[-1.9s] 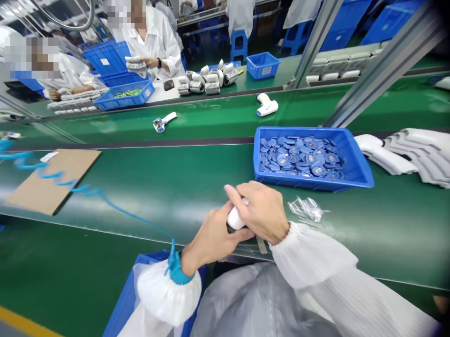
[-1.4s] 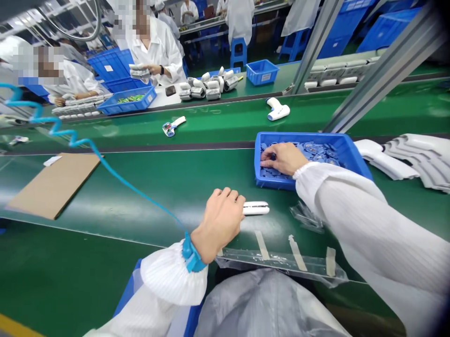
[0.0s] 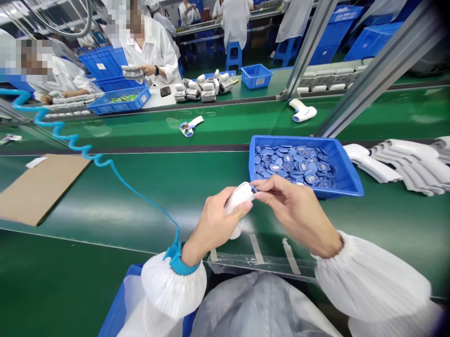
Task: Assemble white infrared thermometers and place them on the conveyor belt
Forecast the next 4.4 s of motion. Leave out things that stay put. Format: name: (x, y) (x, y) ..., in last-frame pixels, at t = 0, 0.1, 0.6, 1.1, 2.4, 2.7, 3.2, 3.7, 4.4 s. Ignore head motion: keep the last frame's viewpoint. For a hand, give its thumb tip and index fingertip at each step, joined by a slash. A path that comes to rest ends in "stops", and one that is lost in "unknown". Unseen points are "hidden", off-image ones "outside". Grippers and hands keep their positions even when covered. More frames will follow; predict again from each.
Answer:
white infrared thermometer: (238, 204) (238, 204) (246, 214) (254, 241) (285, 122) stops
white infrared thermometer: (191, 126) (191, 126) (191, 126) (191, 126) (191, 126) (191, 126) (226, 118) (277, 173) (276, 246)
left hand: (250, 201)/(248, 195) (250, 207)/(248, 197) (254, 217)/(251, 211) (244, 207)/(235, 230) (170, 139)/(168, 144) (194, 155)/(192, 156) (195, 153)/(194, 156) (236, 184)/(233, 166) (285, 259)/(278, 243)
right hand: (257, 192)/(255, 195) (258, 196)/(253, 193) (259, 208)/(251, 209) (257, 249)/(252, 240) (267, 138)/(264, 139) (259, 125)/(257, 125) (263, 121)/(264, 117) (290, 186)/(297, 197) (289, 246)/(284, 252)

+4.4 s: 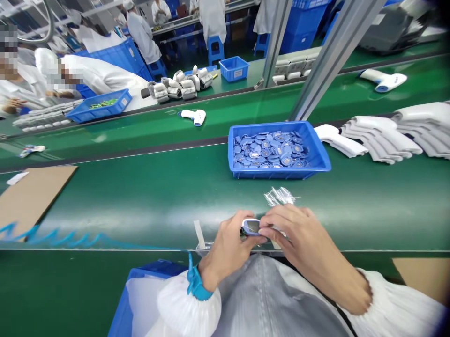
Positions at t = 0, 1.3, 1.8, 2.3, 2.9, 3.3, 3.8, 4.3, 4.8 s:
white infrared thermometer: (253, 227) (239, 204) (248, 212) (238, 211) (238, 214) (230, 225) (220, 213) (214, 195) (220, 218)
white thermometer half shell: (340, 139) (340, 139) (315, 168) (283, 207) (236, 220) hidden hidden hidden hidden
left hand: (263, 237)/(257, 224) (234, 205)/(230, 202) (241, 209)/(239, 209) (232, 196)/(243, 208) (251, 229)/(240, 219) (251, 233)/(247, 225) (228, 222)/(218, 220) (215, 204)/(211, 199) (235, 198)/(237, 204)
right hand: (263, 224)/(260, 231) (311, 192)/(317, 191) unknown

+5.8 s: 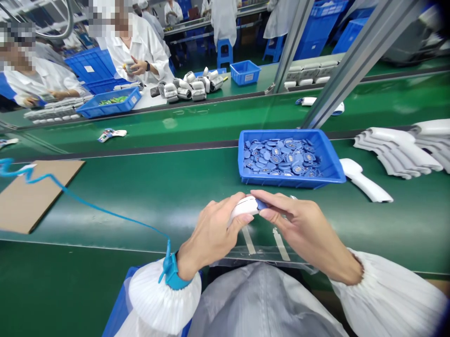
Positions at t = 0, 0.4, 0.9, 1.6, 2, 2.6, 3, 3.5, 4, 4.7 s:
white infrared thermometer: (243, 210) (244, 210) (247, 214) (252, 224) (228, 218) (233, 209) (189, 182) (202, 120) stops
white infrared thermometer: (112, 135) (112, 135) (112, 135) (112, 135) (112, 135) (112, 135) (112, 135) (164, 123) (177, 114) (261, 240)
left hand: (250, 213)/(251, 200) (251, 214)/(253, 199) (254, 217)/(249, 219) (242, 195)/(233, 214) (199, 179)/(213, 204) (228, 203)/(220, 188) (182, 169)/(177, 173) (173, 118)/(167, 119) (173, 126)/(165, 131) (272, 246)/(264, 239)
right hand: (261, 208)/(249, 193) (262, 208)/(250, 192) (261, 212)/(250, 205) (255, 229)/(252, 224) (230, 226)/(230, 227) (237, 219)/(233, 218) (252, 218)/(252, 198) unknown

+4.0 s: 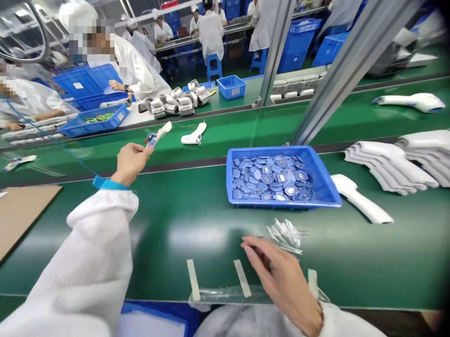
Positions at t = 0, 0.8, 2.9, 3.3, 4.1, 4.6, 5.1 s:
white infrared thermometer: (157, 137) outside outside outside outside (228, 330) (244, 330)
white thermometer half shell: (360, 198) (360, 198) (226, 287) hidden hidden hidden hidden
left hand: (155, 147)/(147, 152) (266, 296)/(258, 284) (252, 287)/(248, 273) (254, 286)/(258, 277) (262, 283)/(258, 267) (267, 274)/(265, 260) (277, 287)/(278, 273)
right hand: (249, 246)/(241, 238) (262, 286)/(258, 287) (213, 249)/(234, 267) (219, 246)/(240, 277) (234, 244)/(250, 277) (246, 232)/(260, 265) (247, 244)/(266, 271)

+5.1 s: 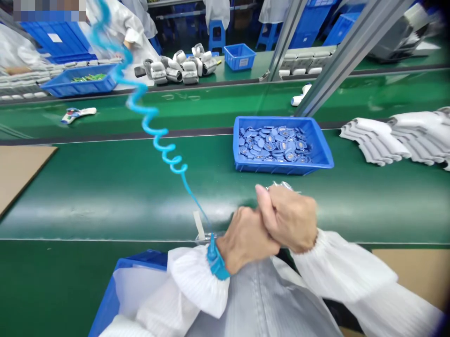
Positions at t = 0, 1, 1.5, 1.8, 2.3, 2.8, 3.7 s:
white infrared thermometer: (262, 213) (229, 198) (217, 190) (214, 200) (240, 203) (238, 190) (239, 206)
blue battery cap: hidden hidden hidden hidden (252, 160) (257, 178) (265, 218)
left hand: (272, 223)/(273, 215) (228, 210)/(224, 193) (217, 196)/(215, 190) (216, 181)/(219, 190) (247, 181)/(246, 186) (245, 193)/(245, 187) (230, 182)/(222, 200)
right hand: (254, 182)/(267, 206) (281, 151)/(276, 155) (243, 151)/(241, 149) (255, 146)/(253, 150) (259, 161)/(255, 157) (252, 186)/(244, 175) (246, 206)/(249, 212)

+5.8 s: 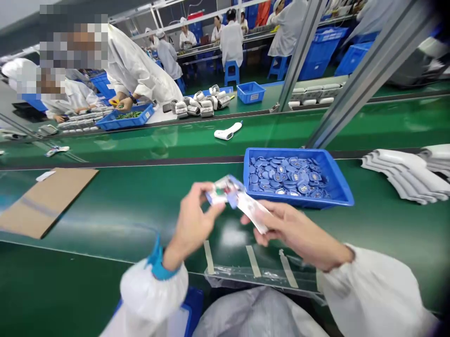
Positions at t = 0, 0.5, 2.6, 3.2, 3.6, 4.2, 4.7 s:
white infrared thermometer: (236, 198) (260, 262) (233, 247) (253, 250) (254, 274) (246, 267) (243, 241)
white thermometer half shell: hidden hidden (283, 248) (259, 250) hidden hidden hidden
left hand: (221, 201)/(213, 187) (274, 263)/(267, 254) (235, 222)/(248, 233) (267, 254)/(258, 244) (286, 275)/(283, 259) (289, 273)/(272, 258) (246, 250)/(240, 237)
right hand: (261, 203)/(244, 212) (273, 249)/(269, 249) (298, 255)/(298, 236) (269, 257)/(264, 235) (253, 229)/(272, 255) (260, 222)/(270, 248) (256, 182)/(251, 176)

